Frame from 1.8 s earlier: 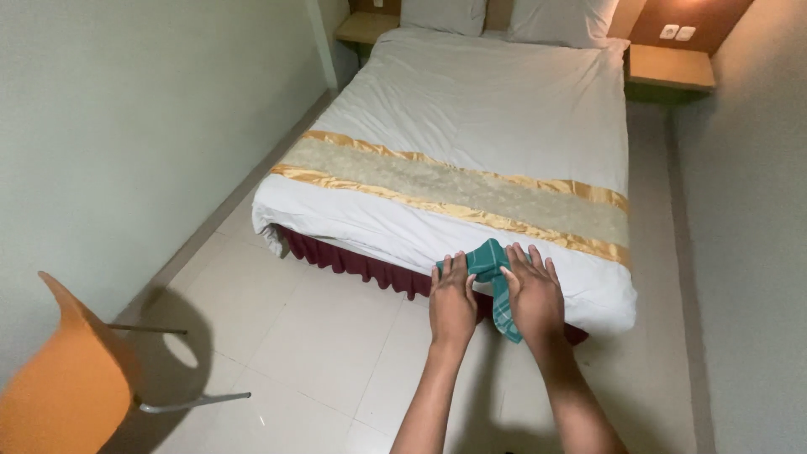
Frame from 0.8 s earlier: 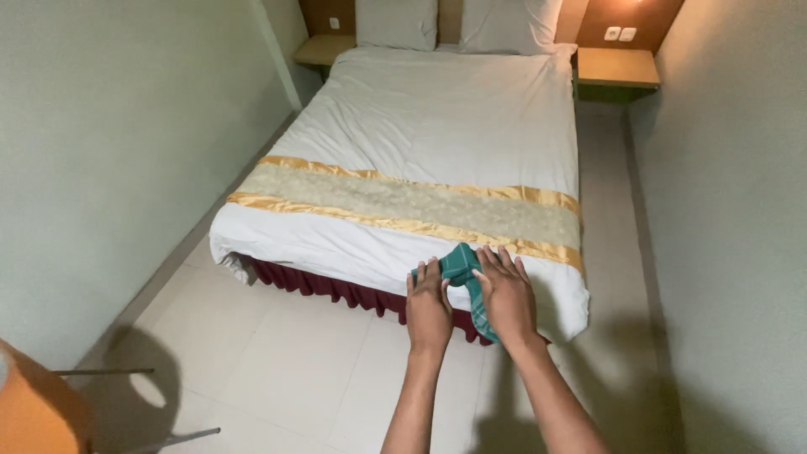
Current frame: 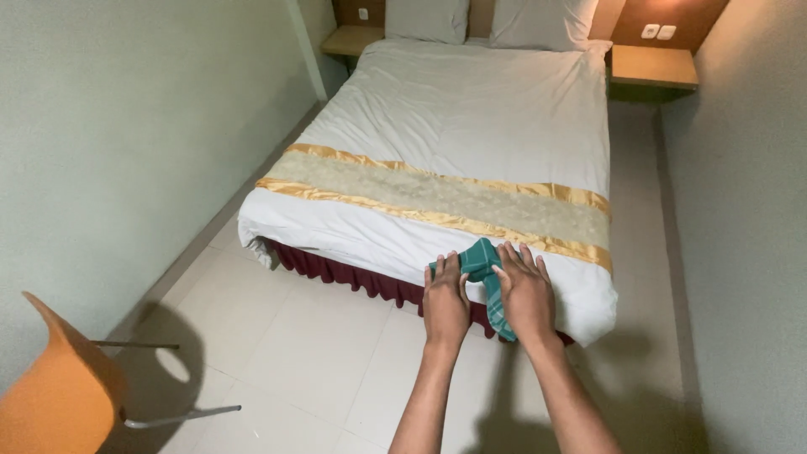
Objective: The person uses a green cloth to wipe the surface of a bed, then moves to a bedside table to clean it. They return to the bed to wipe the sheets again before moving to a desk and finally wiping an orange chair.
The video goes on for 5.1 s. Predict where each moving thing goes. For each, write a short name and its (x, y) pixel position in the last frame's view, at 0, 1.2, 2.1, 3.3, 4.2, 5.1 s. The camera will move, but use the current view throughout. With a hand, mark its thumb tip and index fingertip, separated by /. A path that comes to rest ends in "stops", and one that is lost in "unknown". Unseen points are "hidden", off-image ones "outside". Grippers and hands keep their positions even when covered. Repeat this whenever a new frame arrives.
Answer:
green plaid cloth: (483, 266) (483, 268) (487, 267) (502, 278) (525, 265) (531, 259)
left hand: (462, 273)/(453, 254) (462, 275)/(453, 255) (465, 273)/(456, 255) (483, 285)/(474, 267) (507, 273)/(501, 254) (514, 269)/(506, 248)
right hand: (500, 272)/(501, 248) (499, 271)/(501, 248) (501, 271)/(505, 249) (514, 285)/(517, 264) (540, 273)/(545, 251) (548, 267)/(552, 243)

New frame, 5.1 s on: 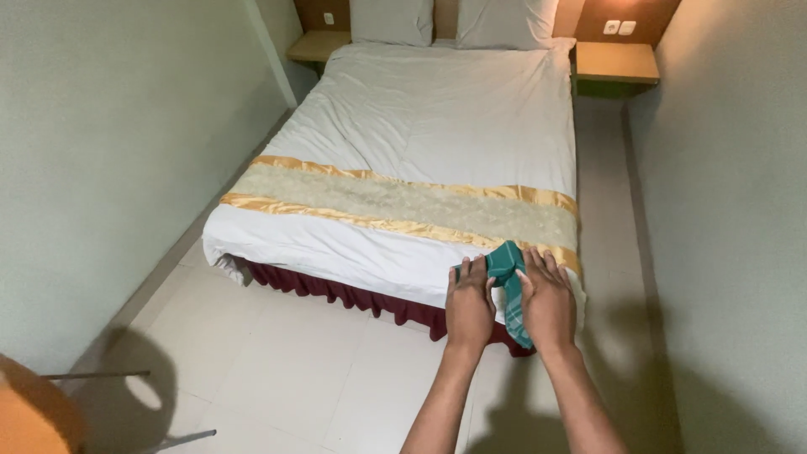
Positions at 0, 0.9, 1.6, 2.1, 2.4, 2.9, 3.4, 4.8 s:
green plaid cloth: (506, 267) (509, 266) (512, 273) (516, 273) (522, 273) (525, 266) (535, 260) (542, 253)
left hand: (489, 279)/(481, 257) (492, 278)/(484, 258) (495, 284)/(487, 264) (498, 284)/(491, 264) (503, 283)/(496, 263) (506, 275)/(501, 254) (514, 270)/(509, 251) (526, 263)/(521, 245)
right hand: (523, 275)/(527, 251) (525, 276)/(529, 251) (527, 285)/(533, 260) (531, 282)/(536, 258) (538, 284)/(544, 260) (542, 275)/(549, 252) (551, 271)/(557, 247) (557, 263)/(566, 241)

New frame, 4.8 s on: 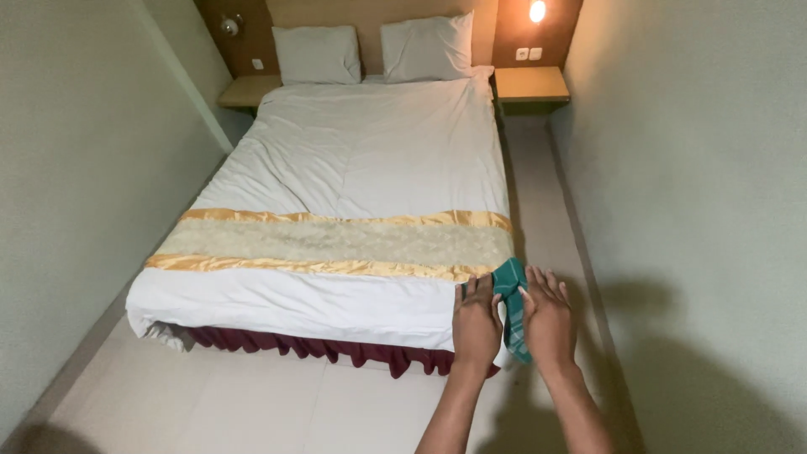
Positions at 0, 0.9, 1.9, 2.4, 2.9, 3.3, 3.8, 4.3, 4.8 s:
green plaid cloth: (509, 284) (524, 282) (526, 278) (527, 276) (526, 272) (526, 260) (524, 259) (528, 247) (542, 225)
left hand: (495, 296)/(489, 277) (515, 295)/(505, 276) (515, 293)/(510, 273) (512, 290)/(510, 270) (510, 285)/(508, 266) (508, 271)/(507, 252) (505, 267)/(504, 249) (510, 254)/(507, 237) (530, 223)/(528, 208)
right hand: (525, 292)/(529, 269) (537, 289)/(539, 265) (540, 283)/(544, 260) (543, 283)/(545, 260) (541, 278)/(546, 257) (540, 266)/(546, 246) (541, 268)/(545, 243) (542, 251)/(548, 233) (545, 243)/(560, 218)

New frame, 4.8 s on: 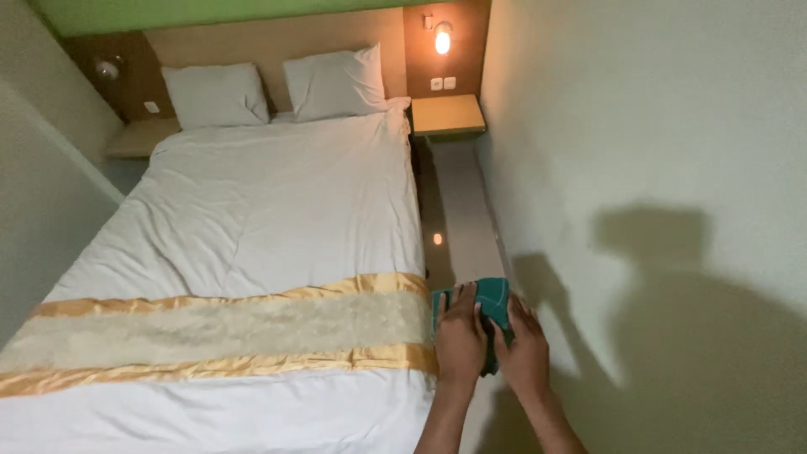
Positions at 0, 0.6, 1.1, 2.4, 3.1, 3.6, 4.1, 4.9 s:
green plaid cloth: (489, 303) (510, 266) (510, 241) (508, 190) (512, 161) (492, 139) (485, 130) (472, 130)
left hand: (474, 304)/(471, 284) (491, 274)/(490, 251) (492, 247)/(490, 230) (491, 197)/(489, 186) (497, 171)/(495, 160) (480, 146)/(478, 135) (474, 135)/(471, 127) (462, 137)/(460, 133)
right hand: (495, 321)/(510, 290) (524, 285)/(532, 261) (526, 254)/(530, 234) (523, 200)/(528, 185) (525, 165)/(529, 154) (506, 145)/(509, 136) (498, 138)/(502, 127) (484, 132)/(486, 123)

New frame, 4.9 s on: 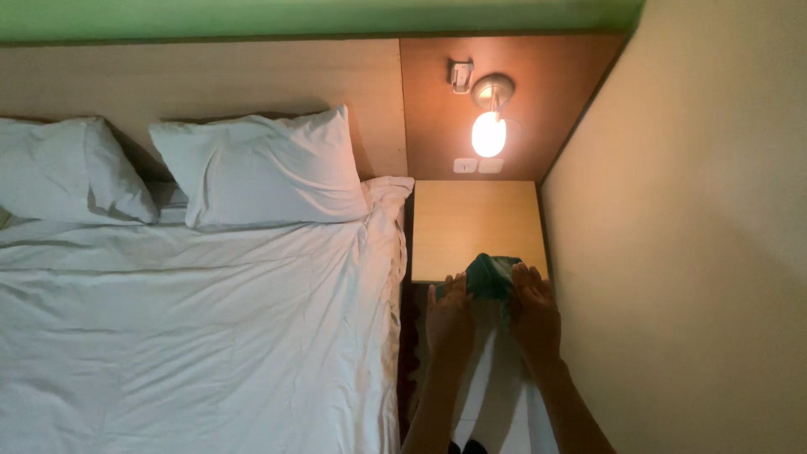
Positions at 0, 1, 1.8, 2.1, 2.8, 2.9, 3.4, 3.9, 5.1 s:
green plaid cloth: (488, 277) (439, 259) (404, 255) (406, 264) (408, 261) (408, 264) (418, 265) (422, 260) (437, 269)
left hand: (468, 295)/(462, 274) (423, 273)/(419, 259) (391, 257)/(386, 248) (384, 260)/(386, 248) (395, 261)/(384, 244) (396, 264)/(384, 246) (414, 267)/(398, 244) (417, 262)/(402, 239) (436, 276)/(416, 248)
right hand: (514, 290)/(517, 266) (452, 267)/(455, 252) (414, 252)/(419, 242) (425, 259)/(426, 245) (410, 258)/(416, 238) (410, 261)/(417, 241) (421, 262)/(430, 243) (424, 259)/(433, 239) (446, 262)/(458, 245)

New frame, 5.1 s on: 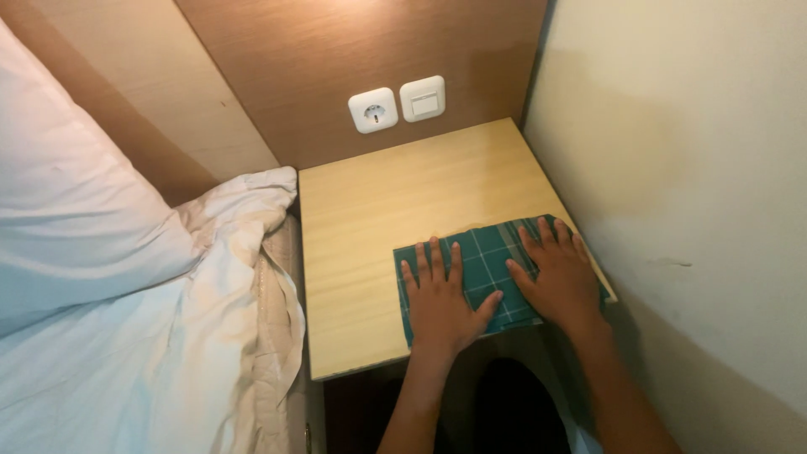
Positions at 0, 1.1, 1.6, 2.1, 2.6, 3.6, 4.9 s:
green plaid cloth: (496, 279) (518, 251) (520, 242) (528, 230) (526, 220) (522, 209) (522, 198)
left hand: (499, 293)/(450, 244) (514, 266)/(478, 222) (516, 255)/(481, 212) (524, 243)/(488, 205) (524, 231)/(486, 195) (520, 221)/(484, 187) (519, 209)/(485, 175)
right hand: (510, 264)/(526, 229) (534, 235)/(551, 204) (535, 225)/(552, 196) (540, 214)/(552, 183) (538, 203)/(549, 173) (535, 193)/(545, 165) (535, 184)/(545, 152)

